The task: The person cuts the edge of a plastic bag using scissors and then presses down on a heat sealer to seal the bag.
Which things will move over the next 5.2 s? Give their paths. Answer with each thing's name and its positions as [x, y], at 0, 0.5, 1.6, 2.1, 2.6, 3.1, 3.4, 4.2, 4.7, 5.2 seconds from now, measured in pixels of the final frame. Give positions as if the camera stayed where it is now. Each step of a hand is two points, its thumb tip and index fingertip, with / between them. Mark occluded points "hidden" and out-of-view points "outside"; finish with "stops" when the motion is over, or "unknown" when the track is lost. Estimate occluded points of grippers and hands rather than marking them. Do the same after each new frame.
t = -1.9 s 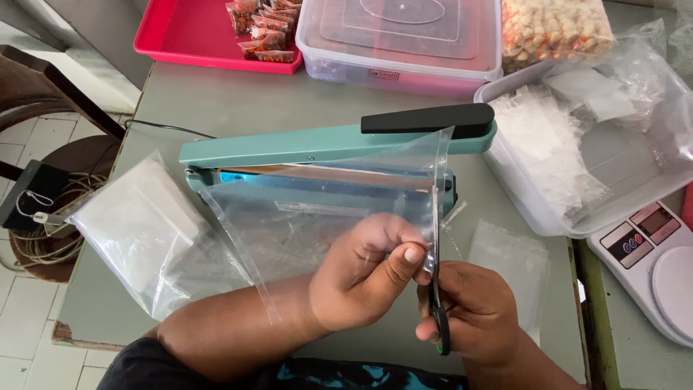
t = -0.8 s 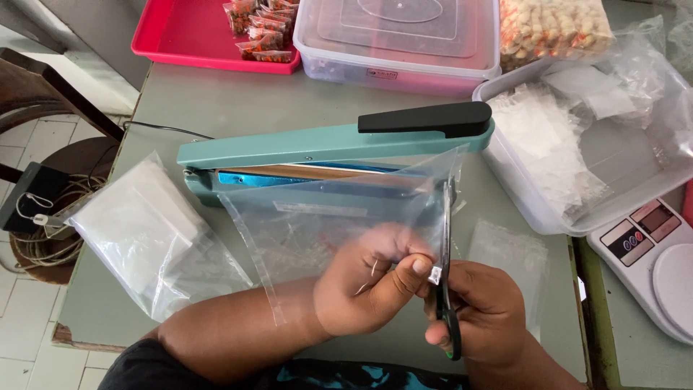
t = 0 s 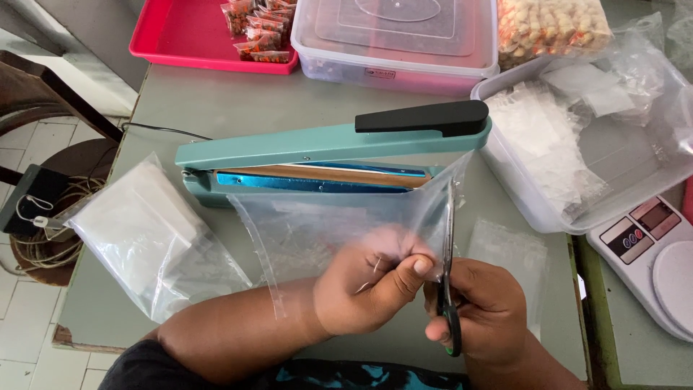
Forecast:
black and green scissors: [447, 275] [463, 278] [419, 286] [419, 287] [417, 286] [417, 286] [418, 287] [415, 287] [479, 239] [452, 272]
clear plastic bag: [349, 233] [362, 221] [346, 273] [348, 275] [349, 278] [353, 284] [353, 289] [351, 294] [366, 276] [374, 239]
left hand: [428, 264]/[428, 285] [323, 203]/[337, 178] [360, 229]/[352, 245] [361, 229]/[346, 248] [366, 234]/[347, 252] [370, 241]/[355, 257] [374, 247]/[353, 263] [375, 255]/[366, 266] [381, 243]/[375, 250] [375, 220]/[372, 233]
right hand: [431, 331]/[423, 292] [448, 338]/[442, 277] [415, 342]/[410, 287] [416, 341]/[411, 287] [414, 340]/[409, 287] [412, 342]/[407, 288] [413, 345]/[409, 289] [412, 347]/[408, 290] [462, 297]/[446, 247] [462, 330]/[428, 284]

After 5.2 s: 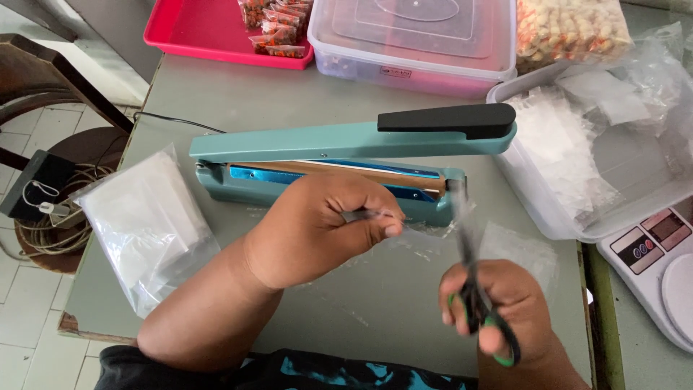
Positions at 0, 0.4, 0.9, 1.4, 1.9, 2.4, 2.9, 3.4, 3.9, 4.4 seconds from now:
black and green scissors: [472, 276] [469, 292] [467, 298] [483, 308] [499, 329] [482, 319] [484, 319] [479, 319] [474, 320] [457, 318]
clear plastic bag: [395, 241] [400, 239] [401, 230] [399, 261] [384, 283] [384, 287] [383, 290] [380, 290] [374, 289] [395, 293]
left hand: [397, 221]/[394, 234] [384, 225]/[392, 233] [398, 228]/[378, 236] [389, 250]/[391, 245] [392, 268]/[386, 259] [396, 276]/[391, 270] [399, 278]/[392, 275] [393, 275]/[386, 275] [390, 271]/[383, 270] [400, 284]/[404, 282]
right hand: [483, 336]/[445, 287] [505, 360]/[442, 317] [512, 365]/[442, 326] [540, 375]/[458, 339] [578, 386]/[478, 356] [548, 370]/[470, 345] [552, 372]/[470, 348] [546, 367]/[470, 347] [539, 364]/[467, 346] [516, 369]/[448, 343]

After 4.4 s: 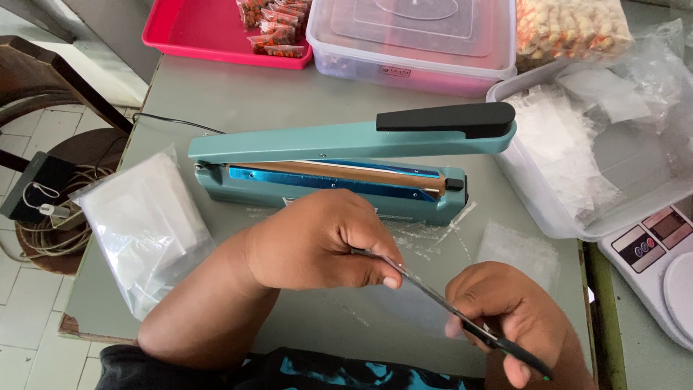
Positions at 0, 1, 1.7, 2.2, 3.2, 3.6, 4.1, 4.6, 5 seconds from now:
black and green scissors: [457, 314] [483, 293] [483, 289] [482, 264] [481, 265] [470, 296] [426, 268] [404, 281] [392, 273]
clear plastic bag: [395, 290] [384, 271] [380, 193] [397, 203] [408, 204] [398, 242] [366, 250] [364, 275] [362, 293]
left hand: [400, 281]/[404, 279] [395, 269]/[391, 263] [376, 190]/[359, 197] [407, 216]/[391, 231] [432, 262]/[402, 253] [410, 249]/[409, 220] [380, 200]/[378, 207] [418, 331]/[396, 320] [377, 292]/[359, 288]
right hand: [516, 365]/[448, 340] [528, 362]/[455, 319] [545, 349]/[454, 320] [528, 325]/[447, 292] [513, 319]/[444, 285] [522, 364]/[443, 323] [427, 320]/[413, 273] [403, 297]/[411, 288] [405, 287]/[415, 288]

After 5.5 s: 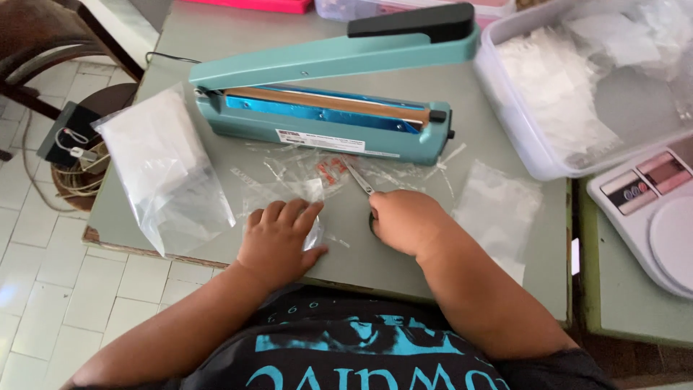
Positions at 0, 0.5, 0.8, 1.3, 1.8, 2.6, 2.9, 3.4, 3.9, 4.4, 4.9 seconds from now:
clear plastic bag: [286, 208] [332, 225] [323, 163] [333, 166] [348, 186] [364, 165] [359, 154] [361, 148] [356, 153] stops
teal heat sealer with black handle: [327, 78] [327, 78] [327, 78] [327, 78] [327, 78] [327, 78] [327, 78] [327, 78] [327, 78] [326, 84] [327, 108]
left hand: [323, 249]/[317, 204] [316, 228]/[320, 212] [271, 147]/[268, 141] [295, 150]/[283, 125] [328, 182]/[327, 175] [335, 173]/[351, 169] [329, 159]/[349, 161] [329, 161]/[349, 148] [323, 155]/[349, 151] stops
right hand: [379, 221]/[387, 224] [366, 230]/[371, 201] [349, 220]/[343, 207] [376, 201]/[376, 200] [383, 166]/[385, 162] [405, 149]/[408, 146] [396, 149]/[395, 155] [397, 137]/[392, 151] [418, 132]/[420, 133] [403, 57]/[428, 23] [421, 101]/[441, 83]

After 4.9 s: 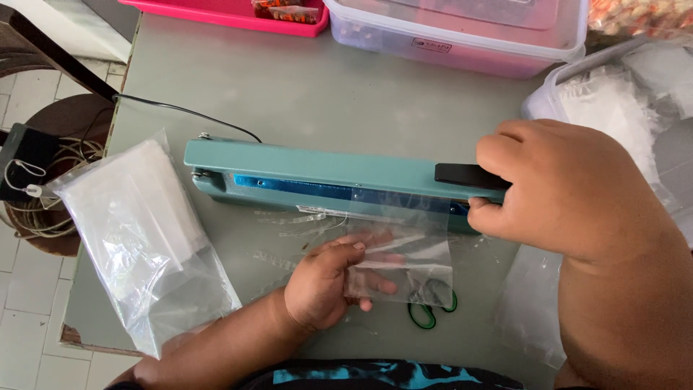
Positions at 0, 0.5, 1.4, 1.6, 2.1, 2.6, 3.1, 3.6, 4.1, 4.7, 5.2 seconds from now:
clear plastic bag: [398, 245] [398, 245] [397, 230] [396, 230] [396, 230] [396, 230] [396, 230] [395, 231] [393, 232] [395, 233] [395, 227]
left hand: [362, 246]/[392, 234] [360, 246]/[390, 236] [361, 244]/[383, 234] [365, 247]/[383, 234] [367, 252]/[385, 234] [369, 253]/[385, 235] [369, 253]/[385, 237] [379, 257]/[388, 242] stops
right hand: [495, 198]/[529, 186] [477, 204]/[503, 187] [472, 209]/[484, 207] [471, 207]/[483, 201] [471, 207]/[478, 200] [474, 206]/[477, 199] [474, 206]/[475, 196] [462, 206]/[466, 187] [457, 203]/[477, 189] [456, 187]/[477, 176] [498, 173]/[579, 133]

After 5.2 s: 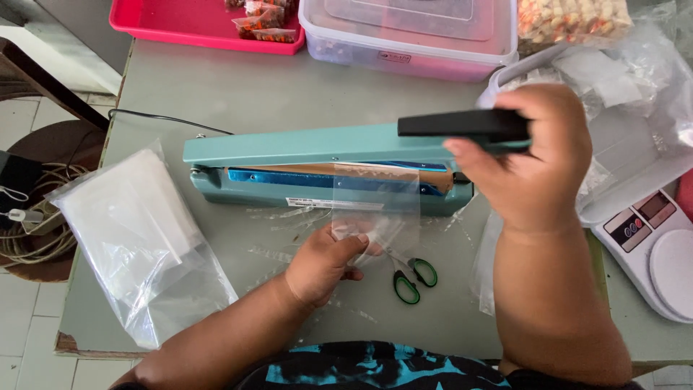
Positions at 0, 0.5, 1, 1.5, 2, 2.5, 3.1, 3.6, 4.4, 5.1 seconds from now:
clear plastic bag: [375, 209] [376, 210] [377, 211] [379, 211] [380, 211] [402, 235] [397, 243] [392, 251] [500, 251] [520, 281]
left hand: [365, 237]/[370, 229] [365, 239]/[371, 229] [364, 236]/[372, 227] [365, 238]/[372, 229] [365, 241]/[371, 230] [375, 264]/[380, 255] [364, 256]/[374, 239] [351, 230]/[356, 225] [393, 281]/[393, 274] [397, 291]/[386, 292]
right hand: [448, 140]/[502, 102] [425, 192]/[421, 221] [414, 187]/[408, 209] [419, 190]/[411, 207] [425, 193]/[416, 206] [456, 225]/[438, 236] [449, 231]/[435, 252] [409, 271]/[410, 266] [562, 271]/[558, 265] [571, 319]/[562, 306]

